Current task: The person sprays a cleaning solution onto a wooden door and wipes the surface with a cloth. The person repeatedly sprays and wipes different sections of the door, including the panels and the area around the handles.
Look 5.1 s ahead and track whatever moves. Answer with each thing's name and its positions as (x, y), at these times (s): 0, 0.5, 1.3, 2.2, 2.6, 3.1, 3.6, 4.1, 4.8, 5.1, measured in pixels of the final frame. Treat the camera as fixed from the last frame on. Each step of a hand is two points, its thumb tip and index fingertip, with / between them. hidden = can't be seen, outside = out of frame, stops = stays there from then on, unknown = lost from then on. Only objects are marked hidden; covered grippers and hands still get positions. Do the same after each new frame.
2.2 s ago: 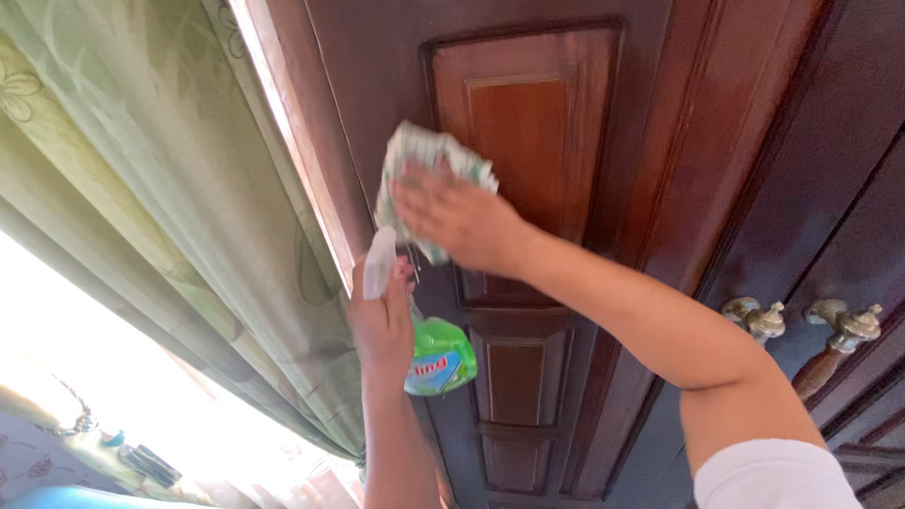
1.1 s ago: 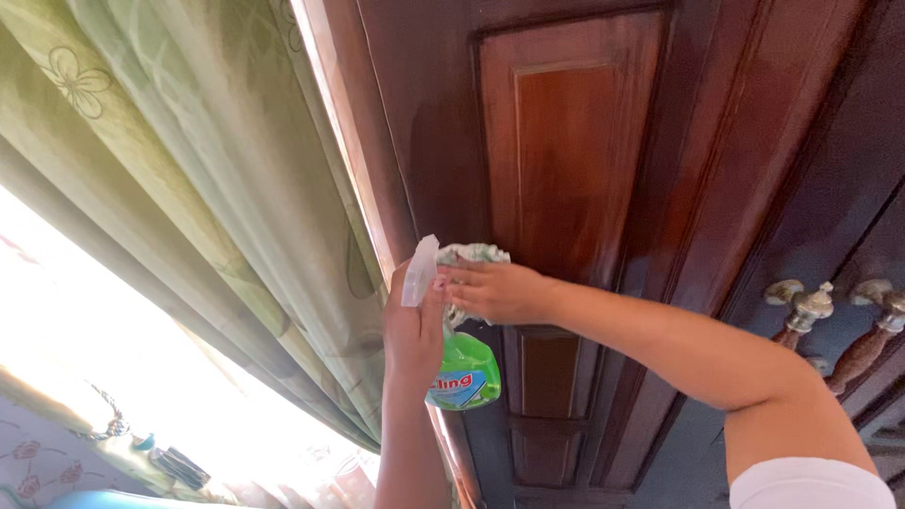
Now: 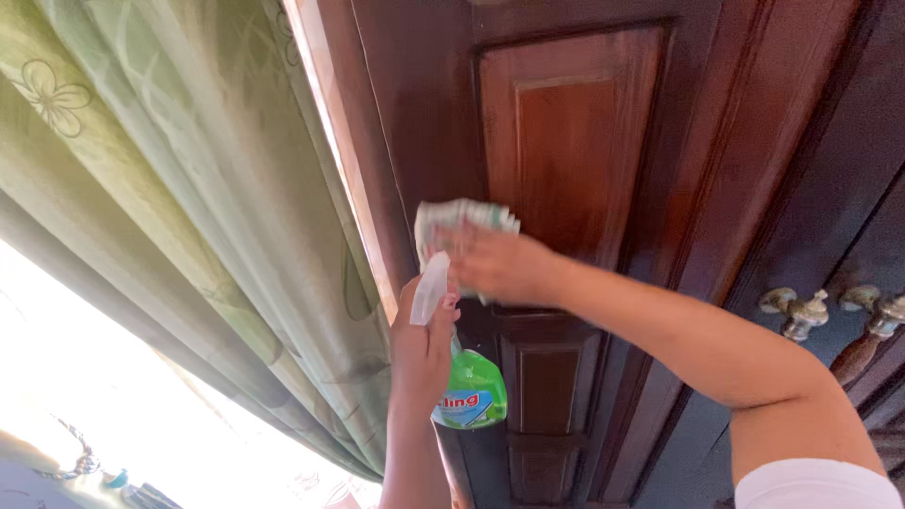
green and white checked cloth: (464, 240) (483, 243) (505, 125) (519, 119) (530, 283) (586, 162) (604, 307) (662, 171) (625, 308) (652, 190)
green spray bottle with white nozzle: (464, 368) (471, 369) (485, 368) (499, 368) (509, 371) (534, 370) (557, 378) (581, 389) (609, 400) (625, 407)
left hand: (444, 297)/(442, 270) (451, 297)/(450, 272) (467, 296)/(465, 270) (482, 295)/(477, 268) (496, 303)/(490, 277) (522, 302)/(516, 275) (550, 315)/(540, 285) (573, 327)/(560, 296) (605, 336)/(592, 304) (619, 342)/(600, 304)
right hand: (467, 281)/(446, 264) (479, 285)/(459, 271) (492, 171)/(487, 153) (514, 153)/(494, 130) (531, 313)/(510, 302) (589, 187)/(578, 167) (602, 328)/(601, 313) (663, 196)/(663, 163) (629, 324)/(624, 299) (654, 209)/(652, 179)

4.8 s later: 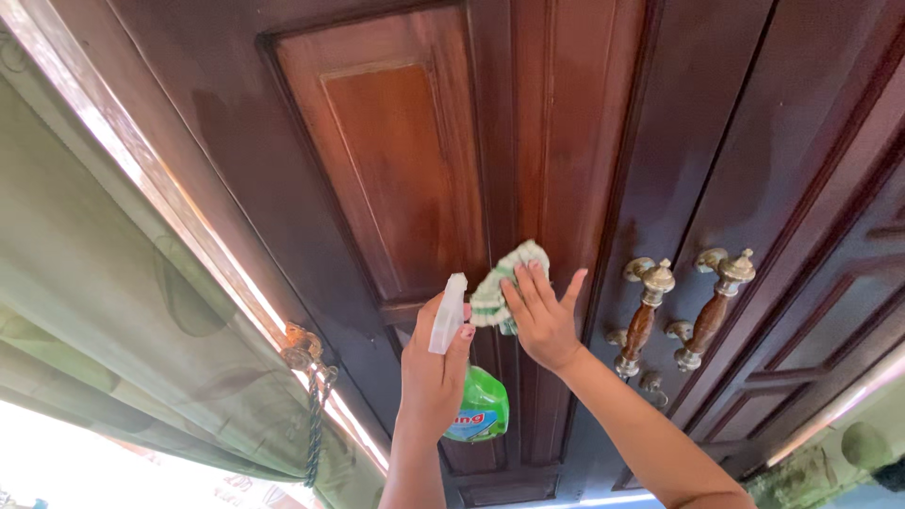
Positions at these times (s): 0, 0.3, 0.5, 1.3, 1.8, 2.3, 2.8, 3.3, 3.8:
green and white checked cloth: (509, 286) (501, 170) (494, 169) (477, 181) (430, 286) (429, 134) (493, 262) (527, 217) (542, 218)
green spray bottle with white nozzle: (472, 385) (485, 390) (486, 392) (458, 400) (406, 397) (395, 396) (415, 398) (437, 400) (515, 376)
left hand: (464, 323)/(455, 291) (475, 327)/(460, 291) (473, 329)/(461, 293) (444, 340)/(431, 308) (390, 338)/(388, 309) (380, 334)/(374, 301) (406, 335)/(403, 296) (436, 336)/(431, 299) (507, 313)/(499, 282)
right hand: (515, 301)/(507, 277) (505, 189)/(498, 158) (495, 196)/(483, 165) (471, 208)/(458, 184) (428, 319)/(413, 307) (417, 159)/(399, 144) (486, 282)/(473, 265) (523, 239)/(510, 215) (550, 246)/(530, 218)

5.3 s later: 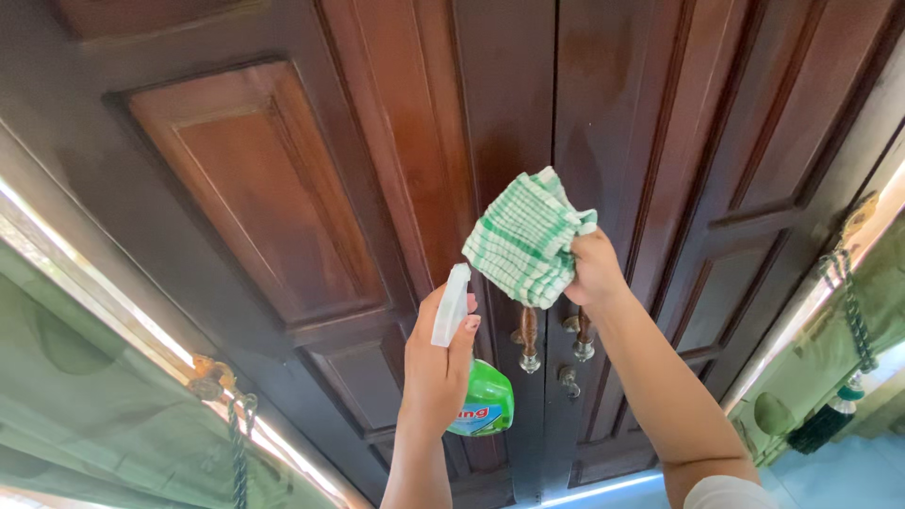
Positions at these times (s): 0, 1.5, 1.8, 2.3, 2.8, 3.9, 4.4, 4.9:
green and white checked cloth: (529, 238) (556, 170) (534, 241) (514, 155) (540, 187) (595, 208) (641, 119) (636, 252)
green spray bottle with white nozzle: (478, 379) (520, 387) (543, 374) (548, 365) (549, 354) (572, 345) (657, 334) (704, 327)
left hand: (469, 315)/(459, 283) (506, 312)/(496, 287) (527, 305)/(515, 287) (527, 300)/(514, 281) (536, 298)/(522, 275) (560, 303)/(535, 263) (638, 289)/(608, 250) (680, 284)/(645, 250)
right hand: (559, 233)/(541, 210) (557, 204)/(544, 178) (552, 273)/(520, 265) (532, 190)/(492, 176) (558, 210)/(519, 202) (616, 235)/(579, 223) (654, 150)/(633, 132) (653, 280)/(634, 265)

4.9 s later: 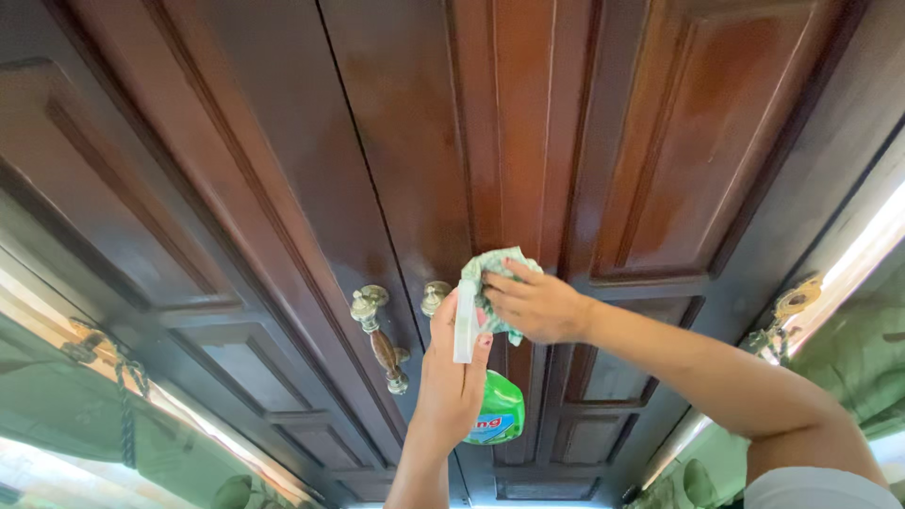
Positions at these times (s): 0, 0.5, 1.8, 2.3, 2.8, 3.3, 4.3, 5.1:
green and white checked cloth: (501, 287) (496, 219) (596, 222) (607, 317) (696, 237) (835, 225) (784, 265) (815, 227)
green spray bottle with white nozzle: (491, 387) (488, 393) (531, 401) (580, 398) (629, 414) (689, 426) (757, 428) (739, 433)
left hand: (480, 336)/(457, 292) (481, 336)/(462, 292) (528, 345)/(510, 297) (576, 343)/(560, 296) (628, 357)/(608, 304) (690, 364)/(667, 309) (771, 374)/(752, 319) (746, 380)/(729, 325)
right hand: (511, 320)/(495, 300) (503, 254)/(491, 239) (600, 250)/(601, 240) (604, 342)/(599, 327) (688, 271)/(670, 243) (825, 252)/(832, 211) (776, 285)/(803, 253) (809, 249)/(823, 206)

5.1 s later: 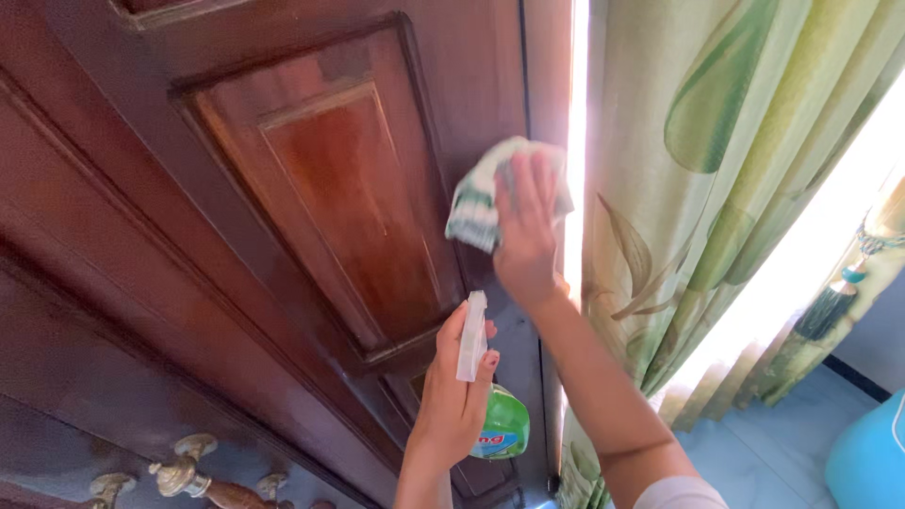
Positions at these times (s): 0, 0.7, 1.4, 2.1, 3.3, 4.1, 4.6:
green and white checked cloth: (505, 192) (483, 227) (456, 294) (384, 275) (384, 312) (359, 324) (300, 284)
green spray bottle with white nozzle: (496, 402) (487, 412) (451, 434) (400, 444) (382, 437) (351, 448) (336, 459)
left hand: (487, 351)/(468, 304) (477, 358)/(454, 311) (440, 383)/(415, 333) (387, 389)/(363, 340) (348, 391)/(315, 347) (316, 402)/(283, 359) (300, 410)/(264, 369)
right hand: (513, 210)/(498, 173) (491, 245)/(468, 218) (455, 323)/(439, 317) (372, 310)/(350, 295) (392, 348)/(366, 345) (375, 362)/(349, 359) (314, 318)/(264, 315)

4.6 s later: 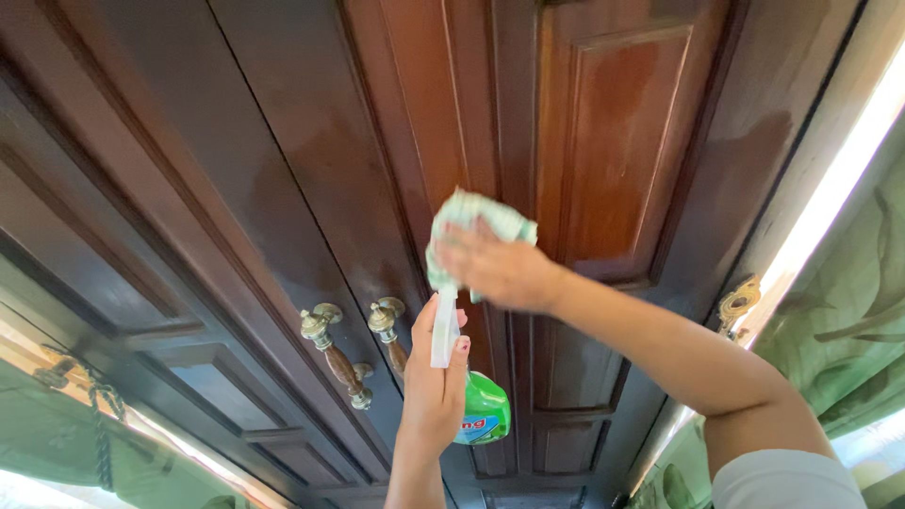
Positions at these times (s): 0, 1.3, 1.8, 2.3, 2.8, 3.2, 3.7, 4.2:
green and white checked cloth: (477, 240) (408, 206) (354, 240) (289, 233) (234, 211) (228, 235) (172, 226) (205, 287)
green spray bottle with white nozzle: (475, 390) (419, 380) (363, 383) (312, 396) (297, 398) (247, 403) (130, 417) (94, 432)
left hand: (460, 340)/(439, 297) (404, 335)/(383, 296) (350, 337)/(333, 297) (298, 347)/(279, 309) (275, 350)/(252, 316) (226, 355)/(204, 320) (118, 364)/(106, 325) (85, 380)/(75, 341)
right hand: (475, 273)/(443, 255) (402, 241)/(377, 222) (356, 272)/(332, 260) (288, 266)/(261, 255) (228, 249)/(198, 228) (222, 264)/(188, 250) (158, 253)/(131, 220) (199, 311)/(168, 294)

